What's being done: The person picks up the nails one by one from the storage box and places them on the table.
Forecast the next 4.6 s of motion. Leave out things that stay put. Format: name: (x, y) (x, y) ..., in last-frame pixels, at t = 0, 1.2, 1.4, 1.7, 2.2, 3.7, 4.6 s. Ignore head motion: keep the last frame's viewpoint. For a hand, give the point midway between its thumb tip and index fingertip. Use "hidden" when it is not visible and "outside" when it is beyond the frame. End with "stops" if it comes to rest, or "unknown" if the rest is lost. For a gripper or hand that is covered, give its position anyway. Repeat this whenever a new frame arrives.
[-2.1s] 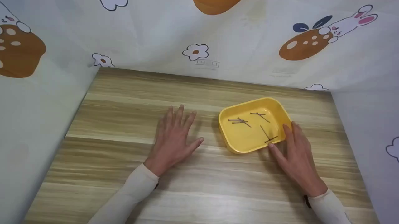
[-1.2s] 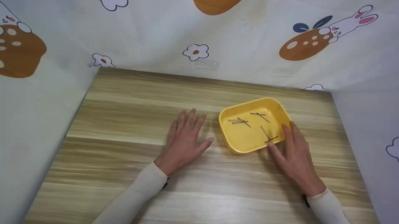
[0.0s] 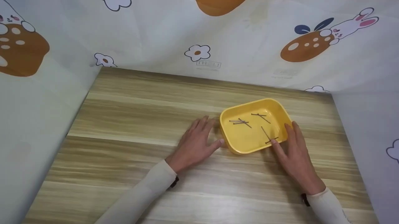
left hand: (217, 131) (223, 125) stops
right hand: (276, 134) (276, 133) (274, 131) (269, 130) (261, 127) (244, 124) (251, 125)

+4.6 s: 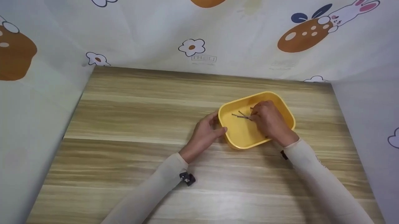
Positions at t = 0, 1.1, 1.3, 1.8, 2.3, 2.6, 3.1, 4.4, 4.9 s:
thin metal nail: (245, 118) (253, 127) (253, 130) (252, 139) (254, 146) (253, 151) (249, 156) stops
right hand: (249, 119) (259, 133) (259, 137) (258, 146) (259, 153) (259, 157) (255, 162) stops

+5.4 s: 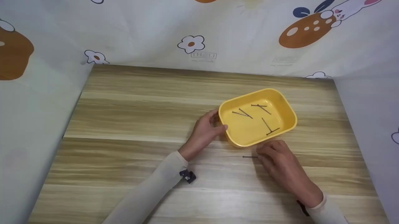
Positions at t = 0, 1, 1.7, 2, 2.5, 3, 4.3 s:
right hand: (256, 157) (267, 138) (260, 127) (258, 124) (254, 123) (252, 121) (250, 118)

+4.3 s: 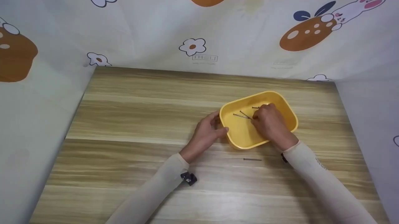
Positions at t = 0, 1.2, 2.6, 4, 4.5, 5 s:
thin metal nail: (246, 115) (246, 115) (256, 121) (257, 143) (251, 151) (248, 155)
right hand: (251, 121) (255, 119) (265, 130) (264, 152) (259, 159) (255, 162)

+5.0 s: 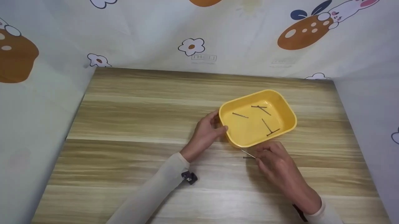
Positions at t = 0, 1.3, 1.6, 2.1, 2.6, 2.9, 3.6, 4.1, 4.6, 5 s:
thin metal nail: (247, 153) (242, 162) stops
right hand: (255, 160) (249, 165) (248, 166) (249, 166) (252, 162) (255, 155) (263, 141) (261, 132) (258, 126) (256, 124)

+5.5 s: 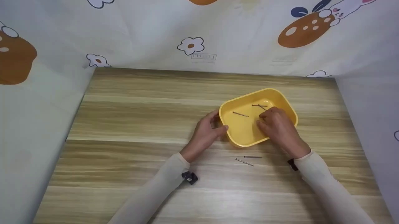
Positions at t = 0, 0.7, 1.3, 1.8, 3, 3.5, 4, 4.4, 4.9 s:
thin metal nail: (241, 114) (241, 114) (241, 114) (241, 114) (240, 115) (244, 116) (244, 116) (245, 118) (246, 121)
right hand: (257, 121) (252, 119) (250, 120) (249, 119) (250, 120) (252, 120) (253, 122) (253, 124) (255, 129)

